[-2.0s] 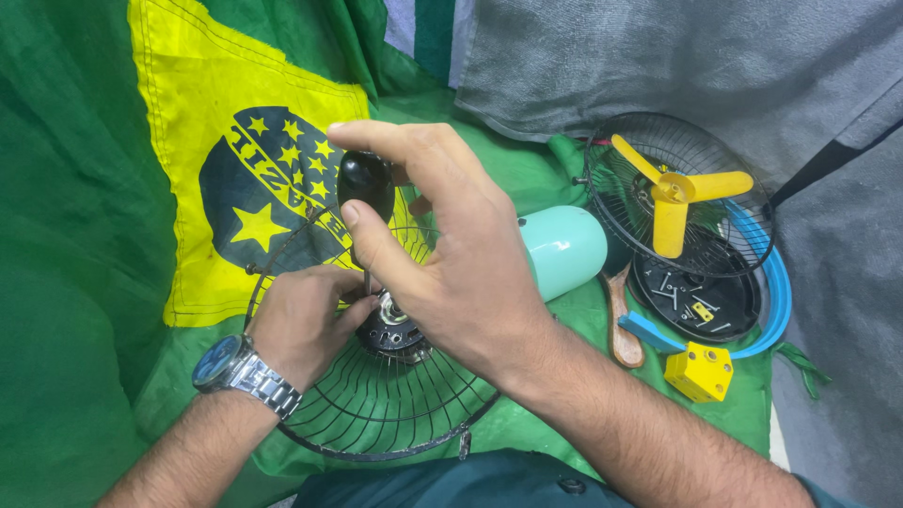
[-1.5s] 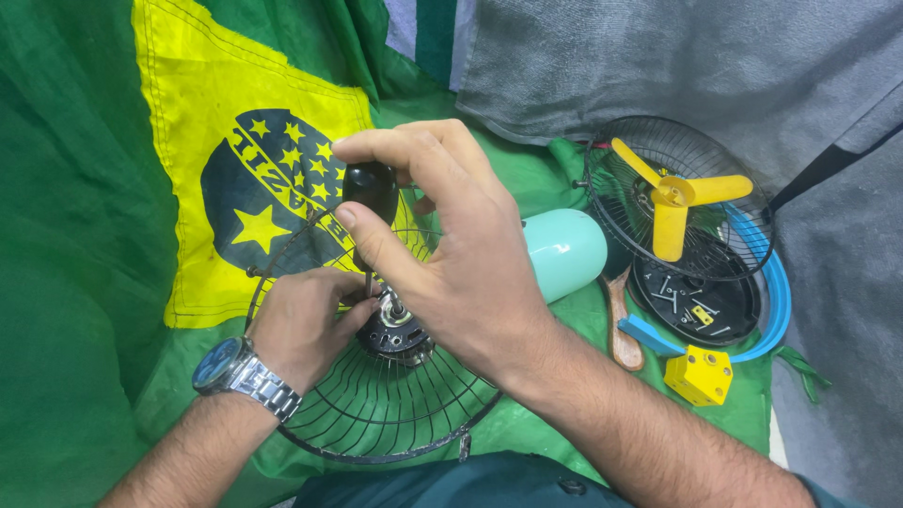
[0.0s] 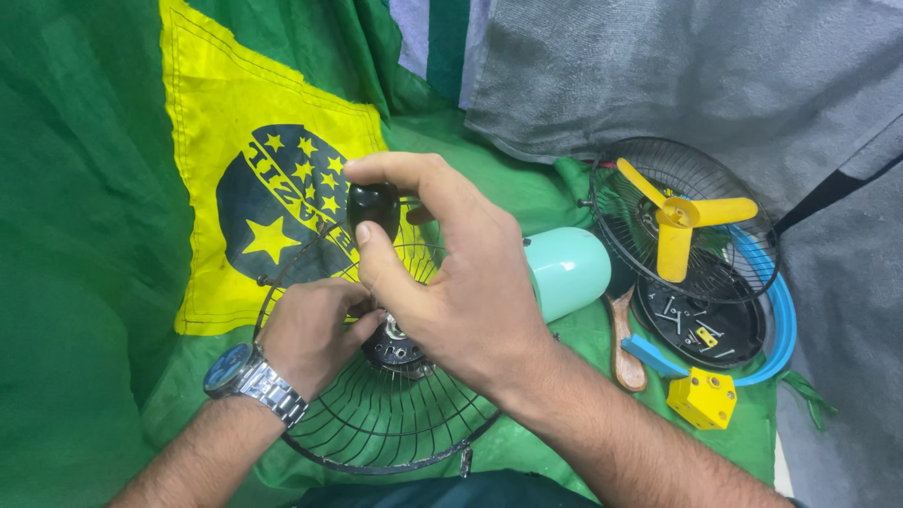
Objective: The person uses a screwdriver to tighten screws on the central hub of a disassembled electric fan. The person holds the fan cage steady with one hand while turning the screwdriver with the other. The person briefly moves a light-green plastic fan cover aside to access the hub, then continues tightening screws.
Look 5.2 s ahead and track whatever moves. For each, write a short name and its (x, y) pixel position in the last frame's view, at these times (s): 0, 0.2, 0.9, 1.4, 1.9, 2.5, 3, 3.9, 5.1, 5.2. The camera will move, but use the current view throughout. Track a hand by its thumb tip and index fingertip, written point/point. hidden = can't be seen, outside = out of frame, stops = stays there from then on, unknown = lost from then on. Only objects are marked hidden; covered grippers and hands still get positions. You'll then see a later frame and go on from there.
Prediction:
black-handled screwdriver: (374, 234) (367, 239) (370, 230) (371, 239) (383, 237) (387, 239) (377, 240) (373, 242) (388, 242) (389, 244)
right hand: (369, 240)/(365, 172) (342, 250)/(357, 183) (358, 236)/(369, 180) (365, 234)/(379, 176) (390, 224)/(387, 158) (394, 228)/(394, 162) (386, 239)/(379, 169) (372, 252)/(369, 176) (387, 260)/(390, 181) (397, 256)/(387, 185)

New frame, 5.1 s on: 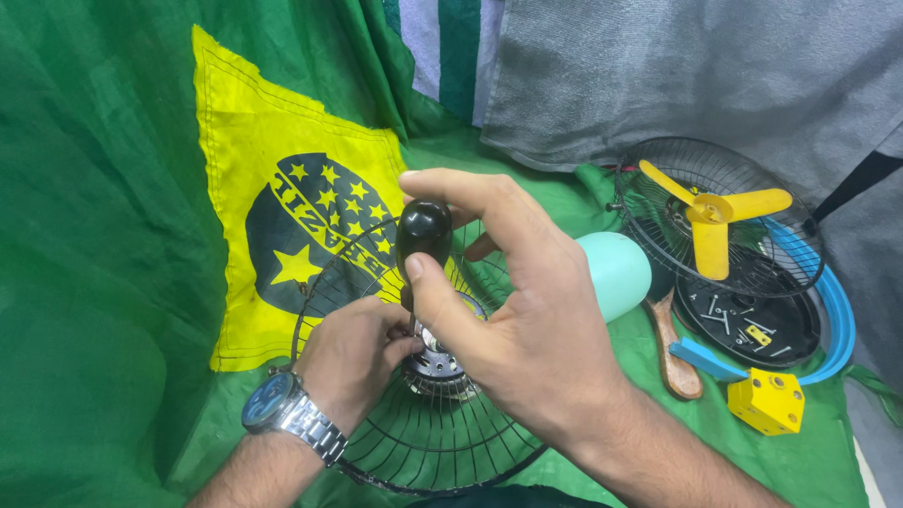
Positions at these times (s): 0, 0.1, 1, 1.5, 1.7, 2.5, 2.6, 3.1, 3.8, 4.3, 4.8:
right hand: (422, 274)/(419, 192) (432, 270)/(417, 196) (374, 294)/(392, 214) (395, 283)/(404, 218) (398, 271)/(399, 210) (400, 279)/(409, 214) (392, 275)/(400, 208) (395, 284)/(403, 216) (398, 272)/(410, 214) (389, 295)/(403, 229) (387, 292)/(409, 220)

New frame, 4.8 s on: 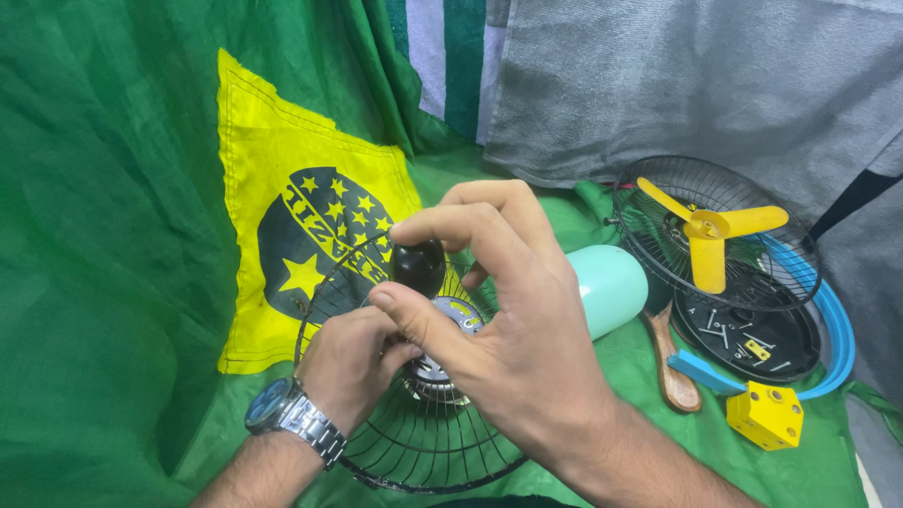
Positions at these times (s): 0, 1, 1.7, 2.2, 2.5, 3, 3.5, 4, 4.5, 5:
right hand: (387, 300)/(408, 233) (428, 272)/(425, 211) (399, 290)/(416, 225) (404, 287)/(413, 226) (412, 280)/(421, 214) (397, 284)/(410, 223) (395, 282)/(412, 225) (409, 285)/(414, 222) (421, 276)/(418, 204) (416, 272)/(416, 196)

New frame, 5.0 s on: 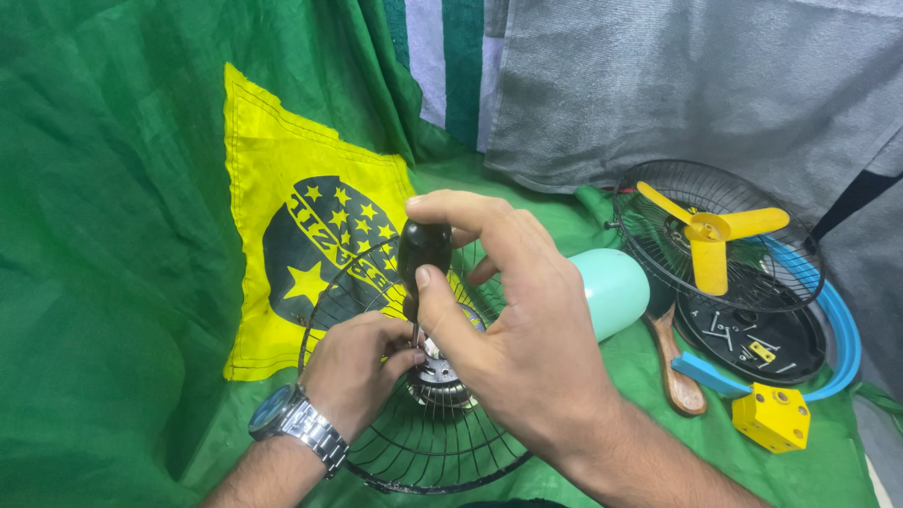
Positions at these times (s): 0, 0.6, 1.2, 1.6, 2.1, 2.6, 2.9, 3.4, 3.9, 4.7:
right hand: (419, 279)/(419, 205) (427, 283)/(416, 215) (406, 287)/(407, 216) (403, 287)/(415, 233) (408, 284)/(419, 231) (408, 277)/(423, 214) (419, 269)/(424, 198) (416, 273)/(424, 199) (403, 270)/(409, 193) (429, 275)/(426, 198)

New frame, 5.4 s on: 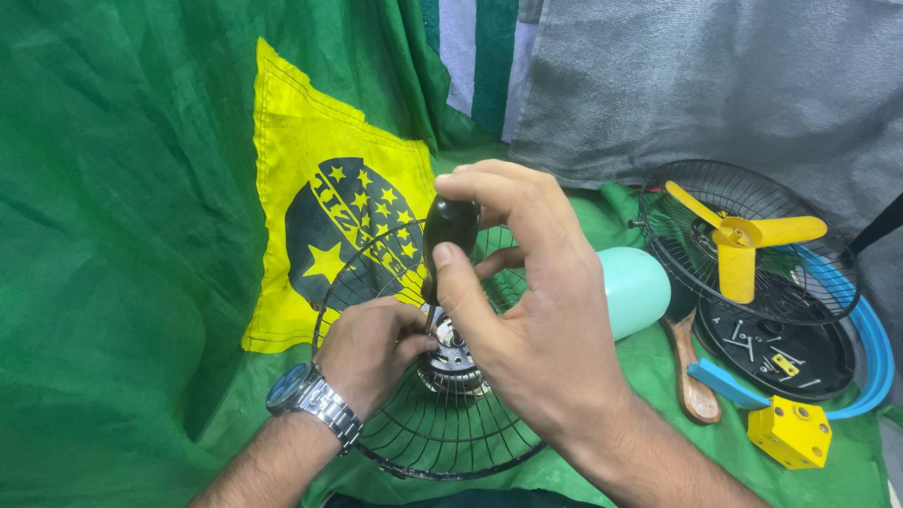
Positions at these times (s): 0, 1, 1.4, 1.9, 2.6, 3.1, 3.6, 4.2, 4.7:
right hand: (446, 254)/(450, 182) (444, 254)/(454, 175) (424, 251)/(440, 178) (422, 269)/(425, 186) (437, 261)/(436, 171) (431, 261)/(437, 185) (412, 254)/(431, 177) (413, 248)/(427, 186) (422, 256)/(441, 194)

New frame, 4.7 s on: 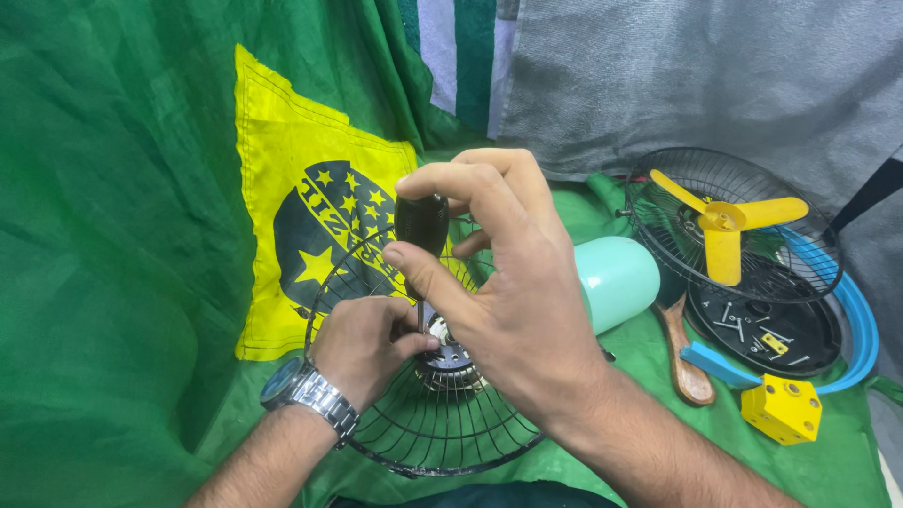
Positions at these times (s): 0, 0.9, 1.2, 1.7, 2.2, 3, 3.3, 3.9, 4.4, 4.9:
black-handled screwdriver: (420, 243) (418, 247) (424, 253) (422, 255) (421, 255) stops
right hand: (400, 256)/(416, 194) (413, 265)/(413, 189) (396, 273)/(414, 204) (390, 282)/(412, 212) (395, 277)/(411, 204) (399, 264)/(397, 180) (392, 283)/(400, 202) (393, 283)/(405, 204) (418, 273)/(403, 193) (414, 276)/(403, 195)

